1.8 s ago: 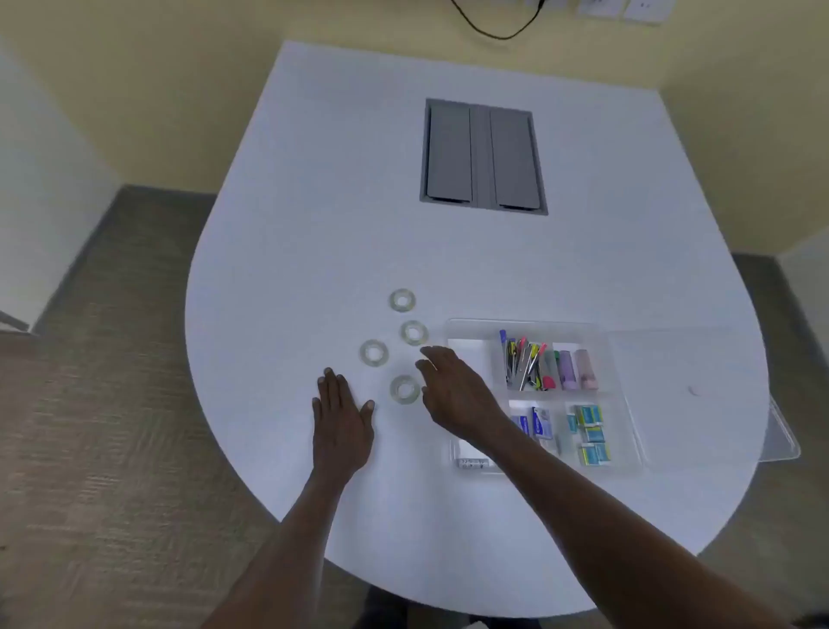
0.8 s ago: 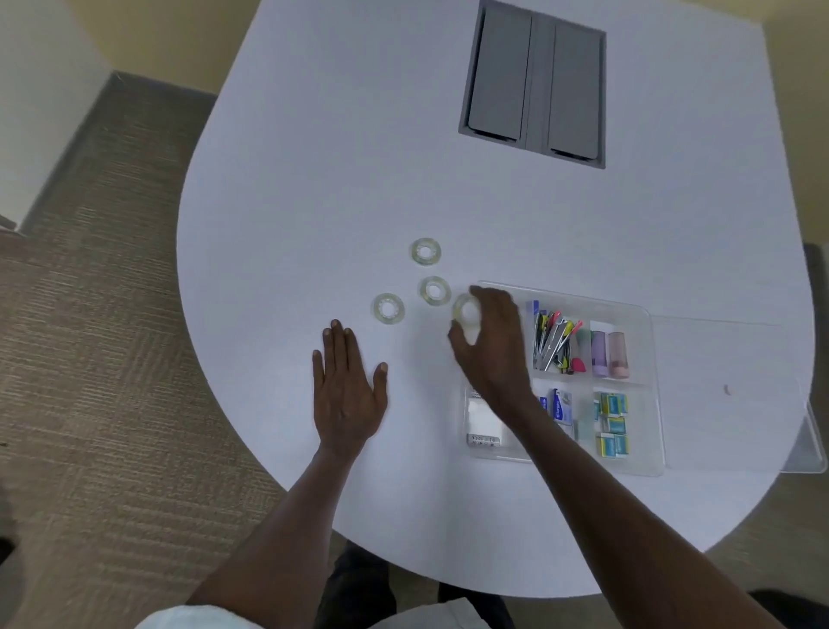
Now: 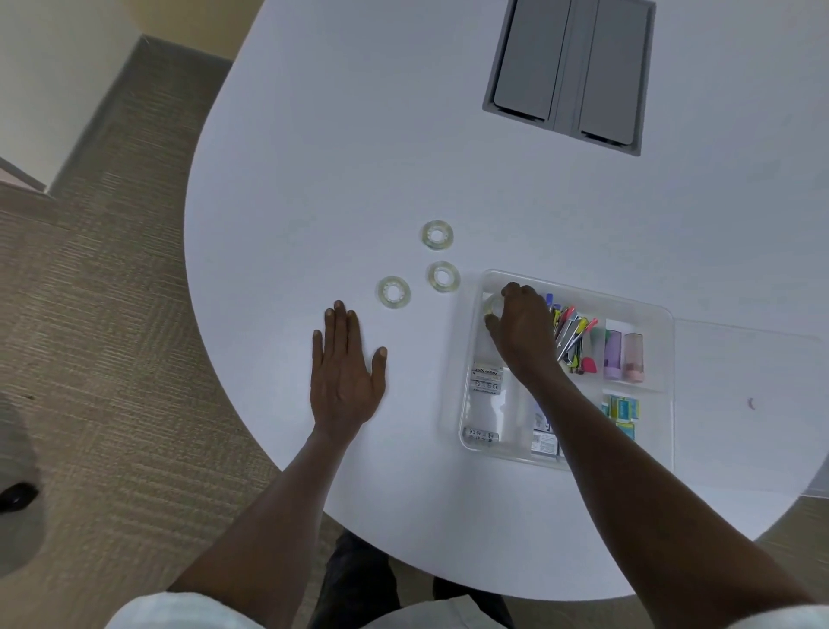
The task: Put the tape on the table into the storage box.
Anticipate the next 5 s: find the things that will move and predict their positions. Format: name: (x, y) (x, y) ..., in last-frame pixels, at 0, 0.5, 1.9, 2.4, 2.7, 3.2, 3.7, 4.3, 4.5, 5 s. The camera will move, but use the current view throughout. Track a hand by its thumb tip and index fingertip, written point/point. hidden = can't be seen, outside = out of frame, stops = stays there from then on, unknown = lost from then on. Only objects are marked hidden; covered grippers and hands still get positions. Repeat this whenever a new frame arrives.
clear tape roll: (394, 292) (394, 292) (502, 315) (492, 336) stops
clear tape roll: (444, 276) (444, 276) (444, 276) (444, 276) (444, 276) (436, 277) (446, 257) (513, 311) (509, 308) (503, 306)
right hand: (495, 320)/(508, 305) (502, 308)/(509, 307) (491, 327)/(512, 300) (480, 345)/(513, 312) (506, 316)/(519, 307) (452, 284)/(443, 265) (448, 275)/(447, 235) (507, 326)/(523, 294) (505, 325)/(516, 290) (501, 321)/(511, 289)

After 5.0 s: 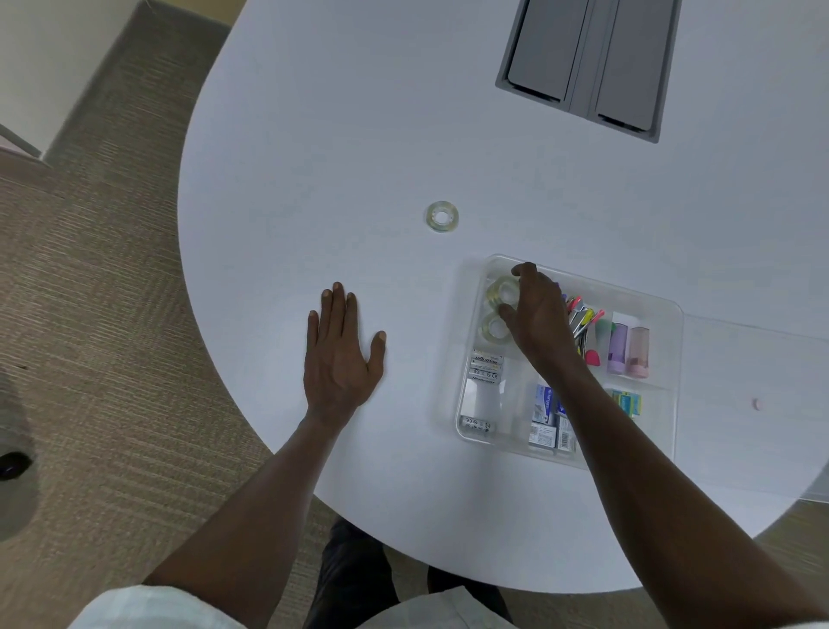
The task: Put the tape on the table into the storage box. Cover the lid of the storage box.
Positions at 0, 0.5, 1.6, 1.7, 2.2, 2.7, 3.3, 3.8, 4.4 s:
clear tape roll: (442, 217) (442, 217) (445, 229) (466, 229) (511, 314) (498, 324) stops
left hand: (375, 333)/(343, 297) (375, 334)/(343, 298) (372, 333)/(342, 298) (373, 333)/(343, 298) (374, 333)/(343, 298) (374, 333)/(343, 298) (374, 333)/(343, 298) (374, 334)/(344, 299) (466, 318)/(441, 284)
right hand: (504, 309)/(517, 276) (512, 272)/(520, 258) (452, 243)/(433, 213) (468, 242)/(456, 210) (502, 321)/(532, 289) (490, 328)/(536, 288) (483, 330)/(535, 277) (513, 319)/(538, 289) (651, 354)/(650, 351)

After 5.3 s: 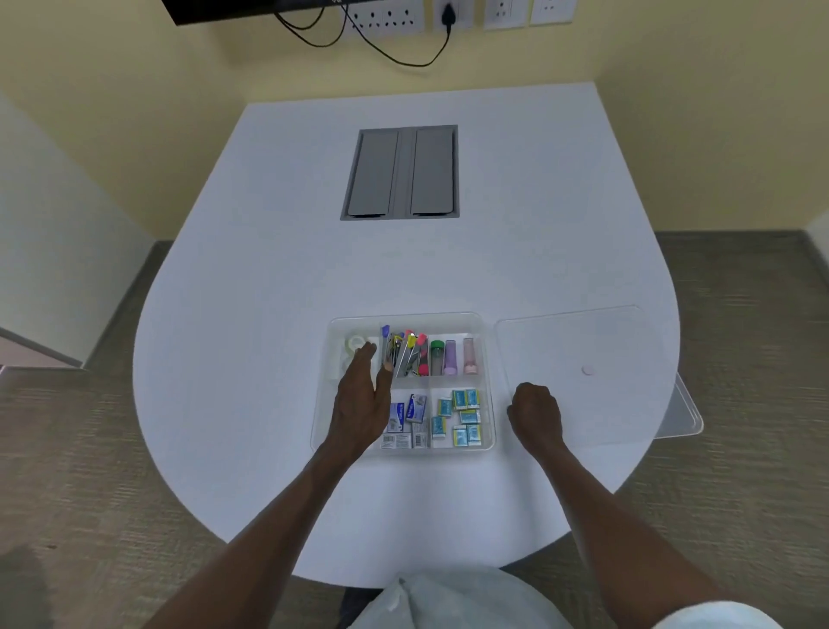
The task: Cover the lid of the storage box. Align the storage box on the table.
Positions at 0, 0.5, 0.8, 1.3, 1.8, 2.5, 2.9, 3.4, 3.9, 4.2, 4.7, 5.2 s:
clear plastic lid: (580, 376) (586, 367) (576, 313) (400, 206) (372, 218) (403, 361) (406, 377) stops
left hand: (385, 368)/(371, 347) (408, 349)/(396, 326) (411, 335)/(403, 311) (366, 269)/(366, 257) (287, 256)/(301, 249) (313, 365)/(306, 373) (316, 386)/(316, 380) (314, 394)/(316, 385) (331, 421)/(326, 426) (338, 449)/(326, 444) (345, 447)/(316, 400) (392, 449)/(324, 397)
right hand: (525, 407)/(523, 409) (546, 420)/(543, 404) (556, 358)/(547, 346) (443, 281)/(448, 280) (428, 252)/(458, 261) (484, 367)/(490, 364) (493, 391)/(499, 395) (489, 392)/(493, 387) (466, 408)/(491, 408) (459, 450)/(481, 432) (449, 449)/(478, 388) (419, 443)/(481, 389)

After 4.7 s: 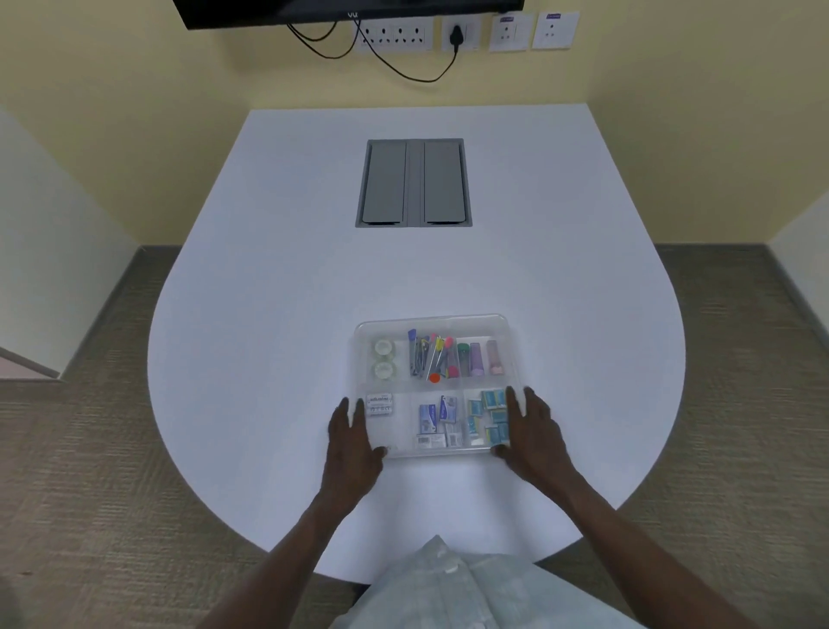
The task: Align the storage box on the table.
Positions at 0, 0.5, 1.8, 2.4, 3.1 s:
left hand: (387, 448)/(354, 403) (433, 449)/(360, 399) (417, 403)/(368, 329) (407, 403)/(391, 320) (411, 401)/(404, 316)
right hand: (488, 447)/(513, 388) (460, 442)/(514, 388) (457, 381)/(487, 321) (464, 387)/(463, 314) (464, 379)/(438, 313)

